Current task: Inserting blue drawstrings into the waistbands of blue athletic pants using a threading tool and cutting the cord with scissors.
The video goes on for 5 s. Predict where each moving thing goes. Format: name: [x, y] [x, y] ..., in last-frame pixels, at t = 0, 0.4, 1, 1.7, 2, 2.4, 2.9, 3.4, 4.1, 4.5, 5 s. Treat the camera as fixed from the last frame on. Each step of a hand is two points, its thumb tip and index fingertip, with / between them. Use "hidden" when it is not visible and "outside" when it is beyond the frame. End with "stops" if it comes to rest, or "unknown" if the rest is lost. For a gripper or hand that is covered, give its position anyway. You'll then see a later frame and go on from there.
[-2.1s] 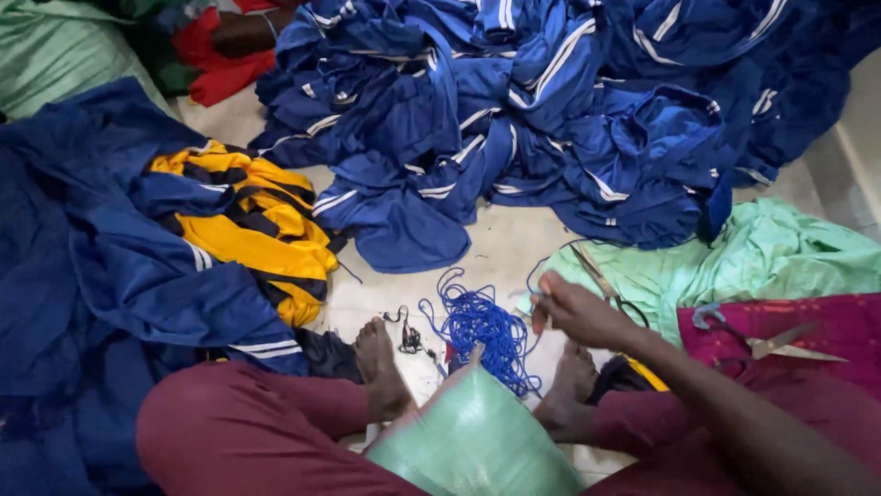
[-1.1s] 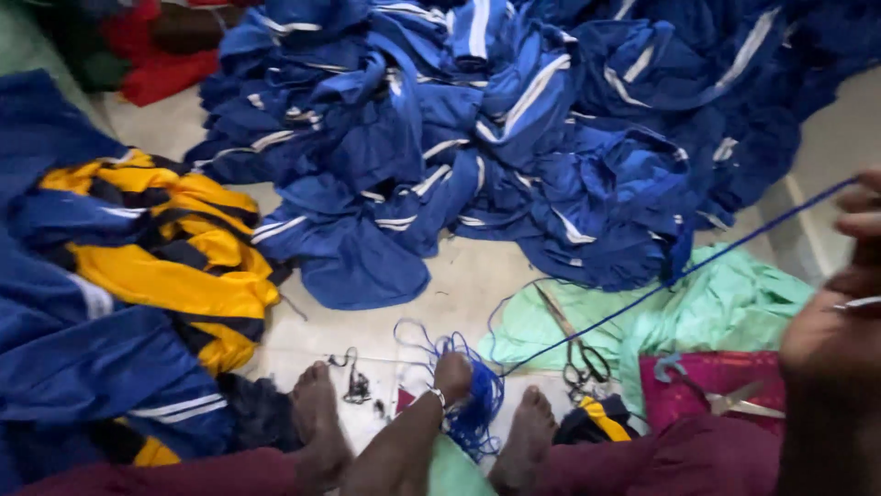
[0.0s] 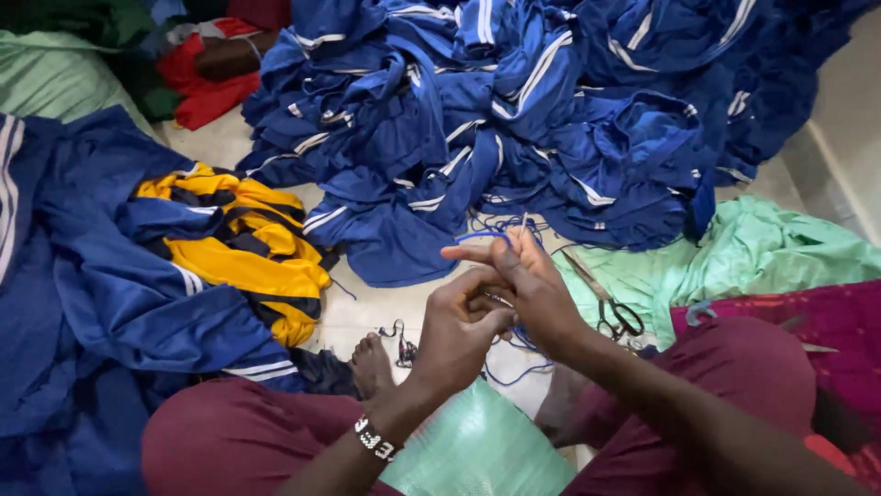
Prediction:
single blue drawstring: [485, 237] [520, 260] [479, 271] [470, 279] [474, 275] [474, 281] [474, 280] [477, 286] [472, 281] stops
thin metal threading tool: [523, 231] [514, 304] [448, 307] [460, 300] [469, 295] [471, 298] [469, 296] [471, 295] [468, 296] [468, 297] [474, 305]
left hand: [521, 316]/[515, 294] [497, 342]/[499, 342] [454, 308]/[453, 305] [463, 292]/[461, 287] [472, 294]/[469, 275] [475, 295]/[474, 268] [469, 295]/[469, 264] [471, 296]/[467, 257] [470, 293]/[467, 271] [464, 289]/[472, 285] [469, 296]/[467, 278]
right hand: [503, 236]/[508, 251] [527, 244]/[527, 251] [494, 279]/[487, 276] [485, 289]/[480, 273] [483, 285]/[480, 276] [482, 279]/[480, 278] [483, 283]/[477, 284] [485, 286]/[482, 290] [476, 290]/[474, 269] [478, 297]/[480, 280] [476, 294]/[483, 264]

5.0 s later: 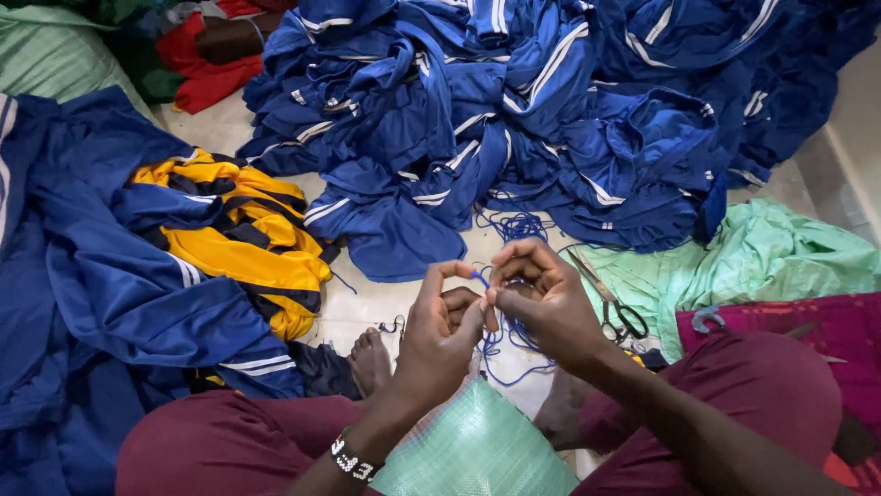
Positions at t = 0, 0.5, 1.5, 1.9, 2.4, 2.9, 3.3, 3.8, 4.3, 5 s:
single blue drawstring: [483, 278] [521, 268] [497, 278] hidden hidden hidden [612, 258] hidden hidden hidden
thin metal threading tool: [486, 310] [476, 307] hidden hidden hidden [641, 89] [662, 154] [586, 177] [607, 149] [646, 97]
blue athletic pants with white stripes: [391, 227] [391, 227] [391, 227] [391, 227] [391, 227] [391, 227] [395, 233] [420, 259] [550, 240] [451, 259]
blue athletic pants with white stripes: [651, 163] [651, 163] [651, 163] [651, 163] [654, 158] [618, 158] [674, 163] stops
left hand: [481, 300]/[480, 280] [474, 302]/[484, 298] [446, 326]/[442, 321] [446, 346]/[438, 351] [448, 354]/[438, 355] [436, 329]/[428, 322] [384, 273]/[384, 255] [431, 198]/[430, 200] [580, 270]/[536, 183] [418, 202]/[445, 204]
right hand: [488, 298]/[496, 266] [566, 230]/[591, 206] [528, 216]/[533, 248] [638, 141]/[641, 159] [630, 153]/[636, 170] [603, 106]/[627, 99] [631, 191]/[666, 190] [550, 224]/[559, 211] [546, 152]/[561, 156] [590, 147]/[599, 140]

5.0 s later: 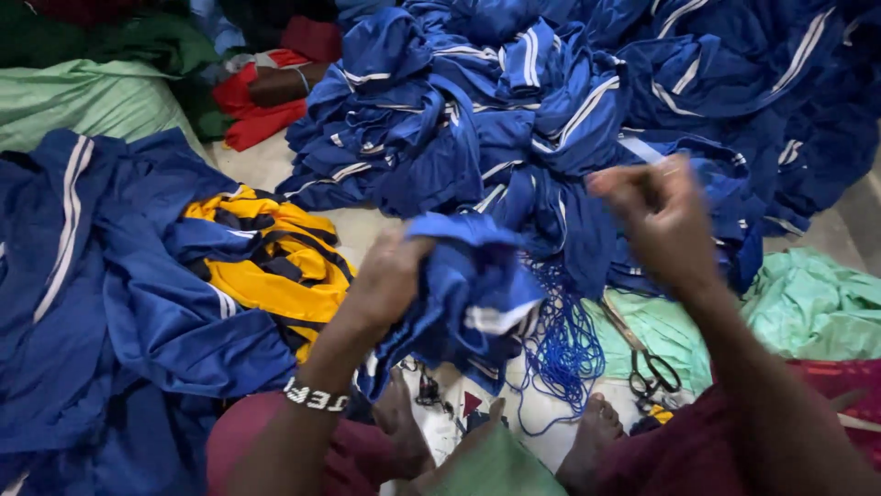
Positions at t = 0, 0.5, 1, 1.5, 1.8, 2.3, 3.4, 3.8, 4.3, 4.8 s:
thin metal threading tool: [644, 152] [572, 185] [541, 214] [644, 132] [529, 205] [560, 193] [513, 270] [545, 280] hidden hidden
blue athletic pants with white stripes: [461, 296] [501, 291] [486, 306] [522, 270] [490, 315] [548, 330] [495, 337] [500, 351] [527, 316] [526, 310]
left hand: [432, 243]/[457, 244] [408, 276]/[448, 258] [407, 264]/[441, 243] [430, 262]/[439, 248] [490, 253]/[501, 253] [525, 325]/[521, 234] [499, 310]/[507, 258] [502, 297]/[522, 266] [489, 272]/[491, 262] [440, 280]/[479, 253]
right hand: [593, 195]/[602, 189] [590, 238]/[582, 216] [522, 281]/[529, 238] [602, 180]/[654, 172] [485, 278]/[538, 228] [572, 230]/[587, 219] [529, 248]/[534, 285] [512, 290]/[532, 280] [549, 226]/[543, 230] [579, 231]/[573, 222]

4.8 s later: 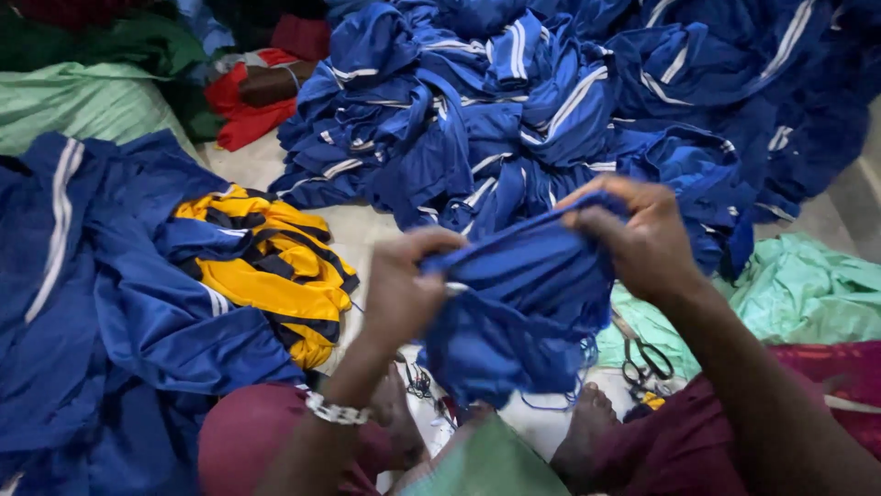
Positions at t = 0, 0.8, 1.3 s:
blue athletic pants with white stripes: [516, 303] [504, 304] [505, 360]
left hand: [431, 277]/[468, 248] [420, 277]/[461, 249] [502, 302]/[503, 301]
right hand: [568, 224]/[561, 214] [524, 233]/[530, 229] [519, 260]/[513, 280]

